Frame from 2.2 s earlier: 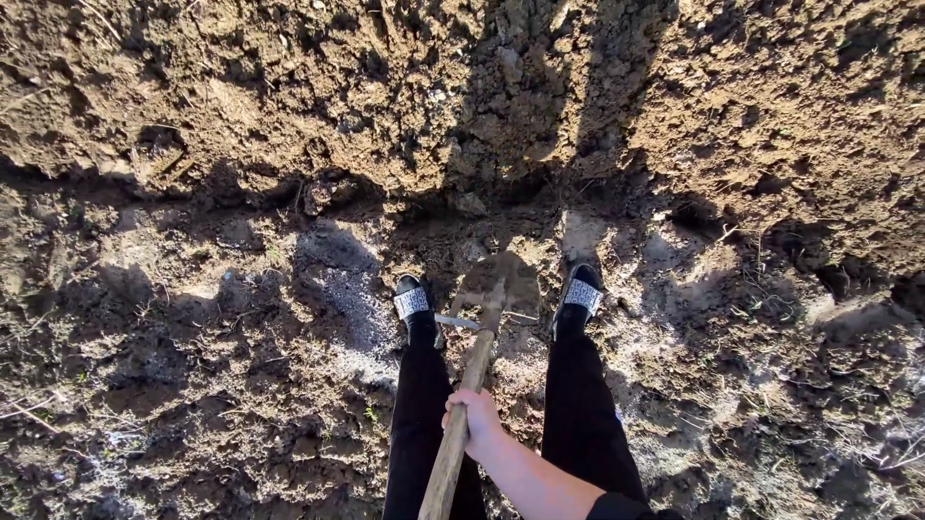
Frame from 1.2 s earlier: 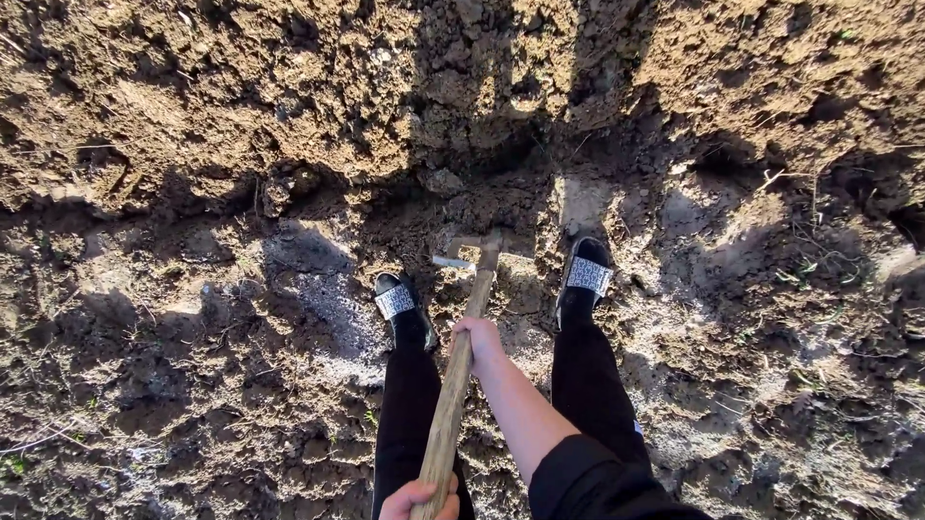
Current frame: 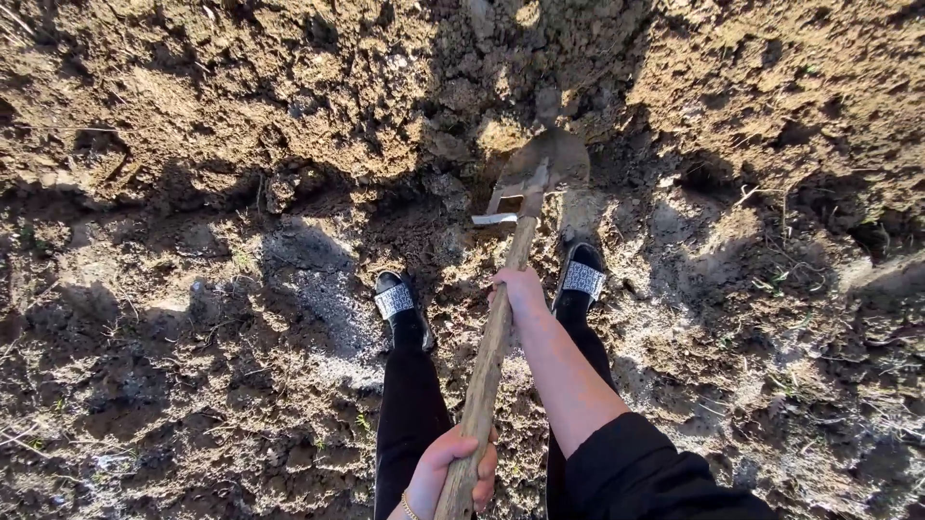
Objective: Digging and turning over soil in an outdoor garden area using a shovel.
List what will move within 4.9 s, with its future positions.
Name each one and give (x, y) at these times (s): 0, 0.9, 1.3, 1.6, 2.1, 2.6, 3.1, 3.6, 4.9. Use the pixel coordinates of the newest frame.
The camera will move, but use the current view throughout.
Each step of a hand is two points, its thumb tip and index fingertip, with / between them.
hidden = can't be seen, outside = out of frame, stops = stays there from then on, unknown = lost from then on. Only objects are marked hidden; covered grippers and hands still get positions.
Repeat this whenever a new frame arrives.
wooden-handled shovel: (507, 289) (524, 326) (540, 330) (548, 321) (569, 271) (543, 259) (524, 264) (590, 239) (509, 234)
large soil clod: (581, 211) (581, 211) (581, 211) (581, 211) (581, 211) (580, 179) (577, 170) (574, 91) hidden
left hand: (479, 439)/(496, 436) (475, 514)/(481, 511) (483, 509)/(496, 505) (488, 501)/(502, 506) (525, 417)/(538, 423) (517, 375)/(504, 367) (484, 379)/(476, 372) (533, 382)/(525, 367) (505, 380)/(498, 363)
right hand: (497, 278)/(507, 272) (509, 334)/(519, 328) (529, 338)/(536, 334) (541, 330)/(547, 325) (559, 275)/(565, 280) (525, 268)/(530, 267) (511, 269)/(515, 263) (571, 237)/(586, 234) (495, 232)/(501, 224)

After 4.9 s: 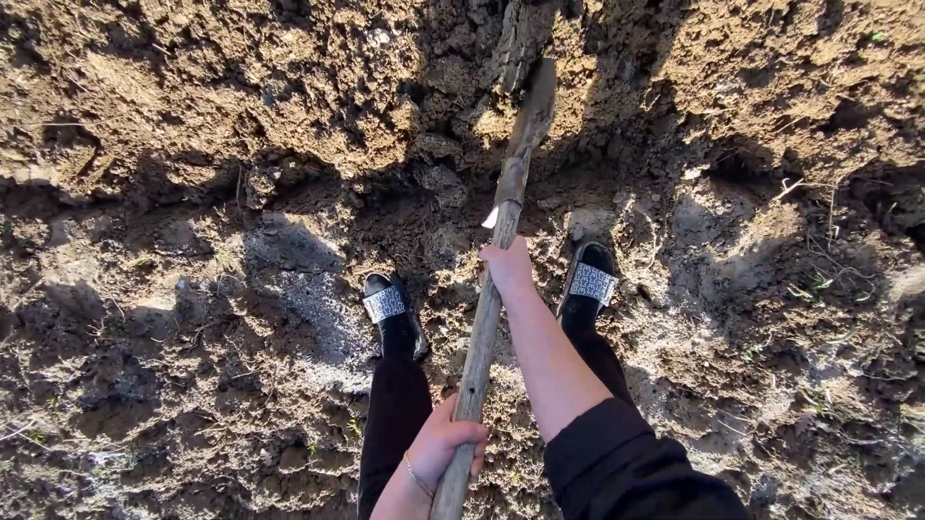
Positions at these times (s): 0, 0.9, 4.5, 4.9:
wooden-handled shovel: (500, 253) (485, 246) (571, 308) (562, 290)
small soil clod: (590, 224) (590, 224) (590, 224) (601, 200)
left hand: (489, 429)/(484, 403) (473, 427)/(473, 411) (528, 469)/(519, 449) (524, 431)/(515, 413)
right hand: (484, 250)/(493, 238) (471, 248)/(484, 240) (550, 303)/(555, 306) (549, 278)/(553, 278)

